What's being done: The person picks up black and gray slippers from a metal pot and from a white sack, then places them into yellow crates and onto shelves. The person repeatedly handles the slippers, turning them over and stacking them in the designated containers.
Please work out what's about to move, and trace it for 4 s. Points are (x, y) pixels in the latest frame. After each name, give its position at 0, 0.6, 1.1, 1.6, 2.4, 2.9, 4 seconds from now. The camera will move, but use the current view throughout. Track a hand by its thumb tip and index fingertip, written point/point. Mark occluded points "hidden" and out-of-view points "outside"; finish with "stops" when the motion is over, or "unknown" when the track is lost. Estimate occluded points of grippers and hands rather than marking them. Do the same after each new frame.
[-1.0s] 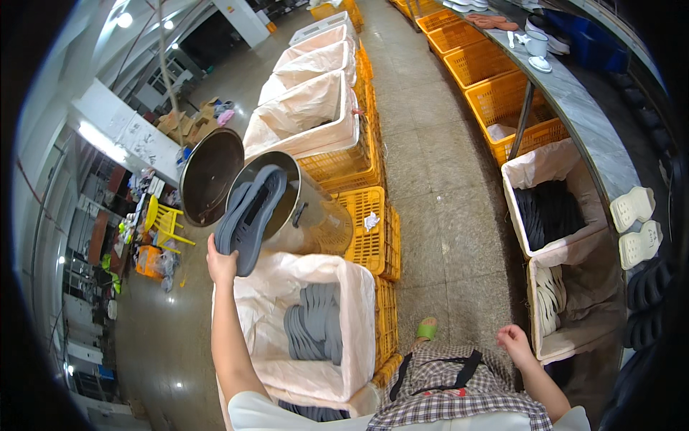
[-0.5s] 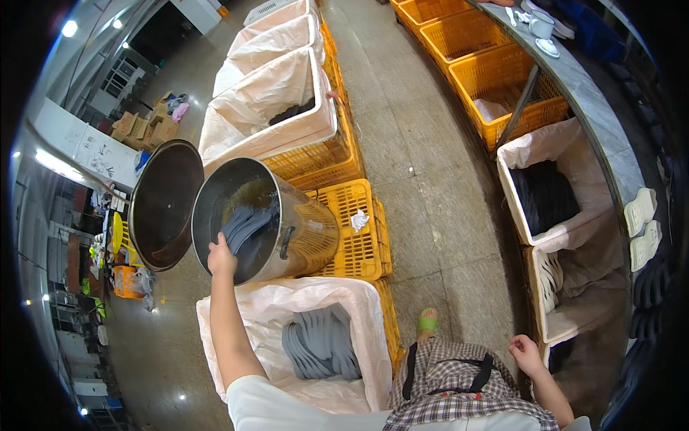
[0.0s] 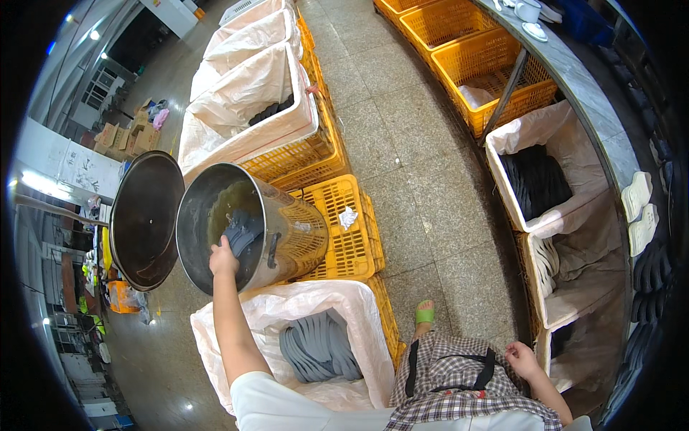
stack of gray slipper soles: (242, 233) (192, 234) (184, 258) (175, 232) (576, 353) (577, 396) (569, 387)
left hand: (229, 261)/(221, 238) (173, 281)/(156, 255) (173, 310)/(151, 289) (198, 274)/(180, 274) (565, 347)/(557, 351) (580, 389)/(589, 377) (568, 383)/(577, 385)
right hand: (508, 356)/(508, 350) (516, 354)/(518, 348) (527, 384)/(528, 383) (520, 380)/(520, 375) outside outside (453, 408)/(453, 406)

